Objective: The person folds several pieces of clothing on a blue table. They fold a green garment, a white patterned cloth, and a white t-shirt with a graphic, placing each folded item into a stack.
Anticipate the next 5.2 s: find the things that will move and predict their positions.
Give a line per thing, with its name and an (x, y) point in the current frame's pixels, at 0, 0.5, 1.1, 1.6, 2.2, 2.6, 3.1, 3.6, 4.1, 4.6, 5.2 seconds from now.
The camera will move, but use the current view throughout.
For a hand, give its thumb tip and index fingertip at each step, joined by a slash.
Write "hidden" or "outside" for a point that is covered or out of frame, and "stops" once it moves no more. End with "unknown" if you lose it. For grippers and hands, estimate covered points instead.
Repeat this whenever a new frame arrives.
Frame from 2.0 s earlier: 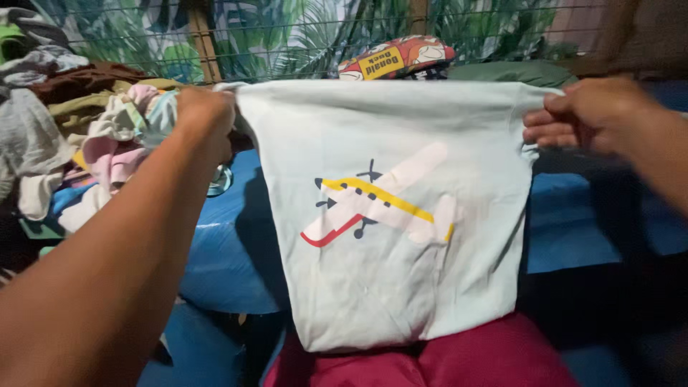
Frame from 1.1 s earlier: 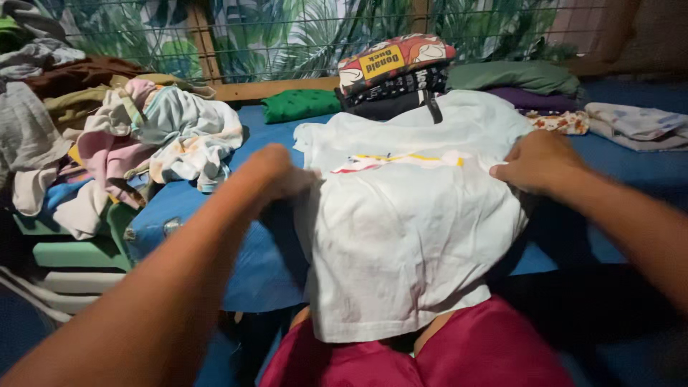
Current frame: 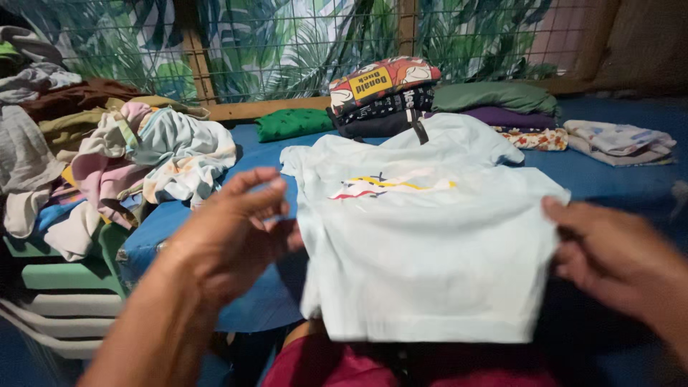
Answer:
white t-shirt with airplane graphic: (419, 220) (428, 201) (406, 194) (406, 239) (427, 226) (434, 232) (414, 170) (394, 248) (392, 276) (386, 268) (392, 282)
left hand: (286, 185)/(281, 180) (277, 191)/(267, 167) (446, 246)/(423, 221) (434, 147)/(428, 172) (324, 243)/(318, 217) (272, 214)/(276, 228) (163, 155)/(176, 140) (216, 168)/(221, 175) (279, 215)/(272, 211) (308, 173)/(300, 173) (347, 158)/(357, 156)
right hand: (542, 196)/(530, 216) (590, 166)/(567, 158) (521, 148)/(493, 153) (456, 218)/(470, 200) (597, 158)/(584, 148) (633, 183)/(617, 171) (530, 180)/(529, 174) (529, 180)/(526, 188) (523, 194)/(530, 200) (493, 152)/(493, 161) (453, 170)/(446, 168)

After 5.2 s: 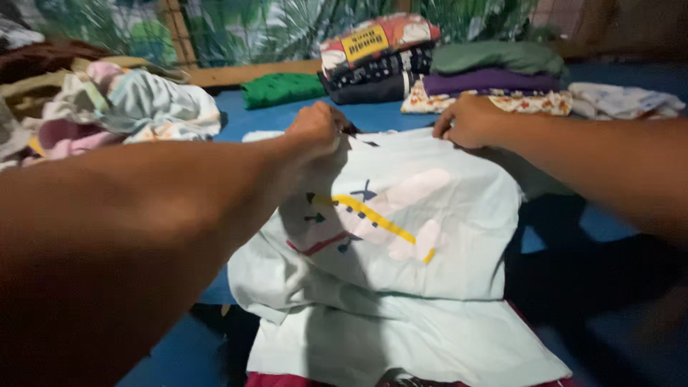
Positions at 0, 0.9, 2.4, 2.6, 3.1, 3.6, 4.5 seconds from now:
white t-shirt with airplane graphic: (382, 258) (381, 266) (367, 231) (351, 228) (353, 233) (349, 243) (342, 234)
left hand: (331, 128)/(341, 125) (334, 145)/(334, 134) (346, 184)/(314, 167) (342, 184)/(318, 169) (335, 212)/(297, 183) (285, 181)/(274, 181) (300, 126)/(290, 112)
right hand: (445, 139)/(437, 136) (453, 137)/(452, 135) (469, 170)/(489, 153) (479, 156)/(507, 153) (410, 158)/(422, 141) (386, 125)/(388, 116) (391, 127)/(402, 114)

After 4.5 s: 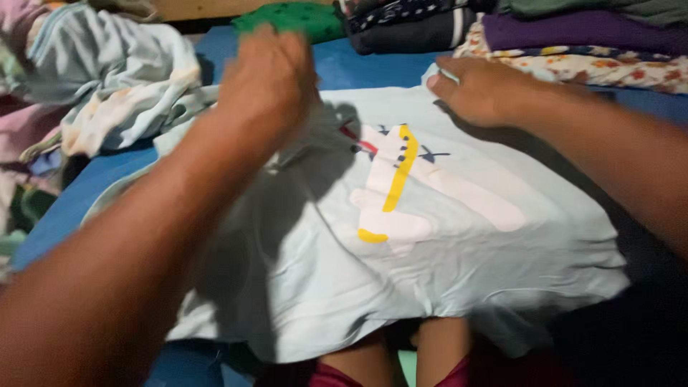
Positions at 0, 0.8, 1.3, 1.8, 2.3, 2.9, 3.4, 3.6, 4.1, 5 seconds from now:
white t-shirt with airplane graphic: (360, 215) (322, 235) (321, 223) (359, 218) (366, 216) (331, 206) (359, 209) (370, 197) (374, 193) (374, 193)
left hand: (308, 80)/(295, 59) (141, 109)/(129, 117) (103, 100)/(87, 91) (163, 139)/(145, 113) (194, 102)/(187, 85) (190, 174)/(170, 154) (240, 192)/(229, 168) (231, 188)/(212, 168) (297, 151)/(276, 132) (204, 126)/(176, 136)
right hand: (431, 81)/(443, 60) (118, 111)/(155, 117) (140, 60)/(154, 57) (423, 86)/(431, 88) (419, 91)/(429, 74) (354, 143)/(355, 118) (465, 153)/(464, 128) (504, 149)/(509, 127) (414, 132)/(411, 109) (519, 100)/(527, 98)

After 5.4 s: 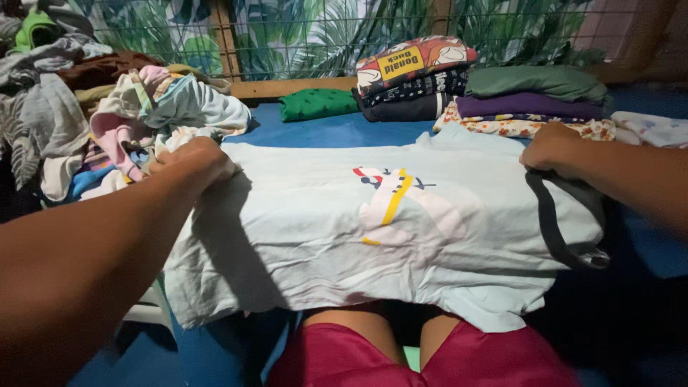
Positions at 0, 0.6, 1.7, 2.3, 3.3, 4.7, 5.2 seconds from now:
white t-shirt with airplane graphic: (376, 226) (370, 224) (369, 141) (377, 159) (371, 154) (371, 159) (371, 162)
left hand: (234, 162)/(205, 154) (204, 137)/(198, 153) (183, 160)/(190, 148) (175, 185)/(177, 176) (216, 128)/(211, 116) (267, 184)/(239, 179) (252, 185)/(225, 187)
right hand: (518, 158)/(544, 148) (541, 143)/(554, 159) (544, 110)/(548, 114) (568, 156)/(573, 157) (500, 92)/(506, 95) (494, 160)/(498, 158) (496, 166)/(512, 159)

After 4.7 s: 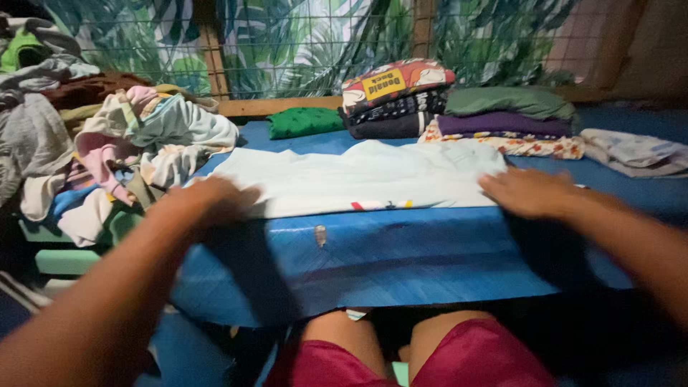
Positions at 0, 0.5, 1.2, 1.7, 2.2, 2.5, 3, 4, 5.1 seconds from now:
white t-shirt with airplane graphic: (365, 180) (366, 183) (368, 181) (377, 181) (363, 193) (358, 201) (356, 203) (366, 212) (376, 209)
left hand: (267, 203)/(239, 198) (252, 203)/(226, 205) (320, 191)/(310, 186) (378, 190)/(360, 179) (430, 184)/(417, 168) (437, 175)/(428, 164) (450, 178)/(445, 176) (382, 169)/(378, 162) (327, 164)/(334, 161)
right hand: (480, 181)/(486, 180) (483, 187)/(499, 181) (430, 173)/(437, 168) (485, 167)/(487, 163) (484, 181)/(489, 174) (492, 183)/(497, 169) (492, 167)/(489, 164) (459, 150)/(473, 153) (453, 128)/(454, 129)

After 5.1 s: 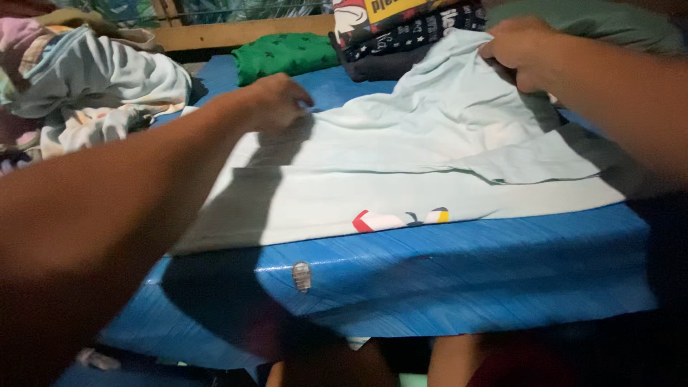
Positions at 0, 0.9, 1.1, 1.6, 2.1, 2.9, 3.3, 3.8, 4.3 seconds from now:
white t-shirt with airplane graphic: (371, 167) (358, 162) (367, 177) (372, 179) (357, 183) (343, 189) (333, 187) (350, 188) (335, 191)
left hand: (302, 110)/(312, 105) (148, 127)/(152, 114) (151, 172)/(154, 160) (201, 162)/(205, 156) (98, 161)/(96, 150) (114, 193)/(100, 164) (468, 157)/(470, 147) (492, 145)/(510, 127) (482, 179)/(502, 175)
right hand: (477, 46)/(477, 48) (611, 42)/(600, 30) (622, 83)/(614, 80) (551, 100)/(560, 102) (523, 109)/(529, 105) (529, 165)/(519, 124) (580, 170)/(576, 157) (600, 126)/(604, 114) (542, 175)/(538, 160)

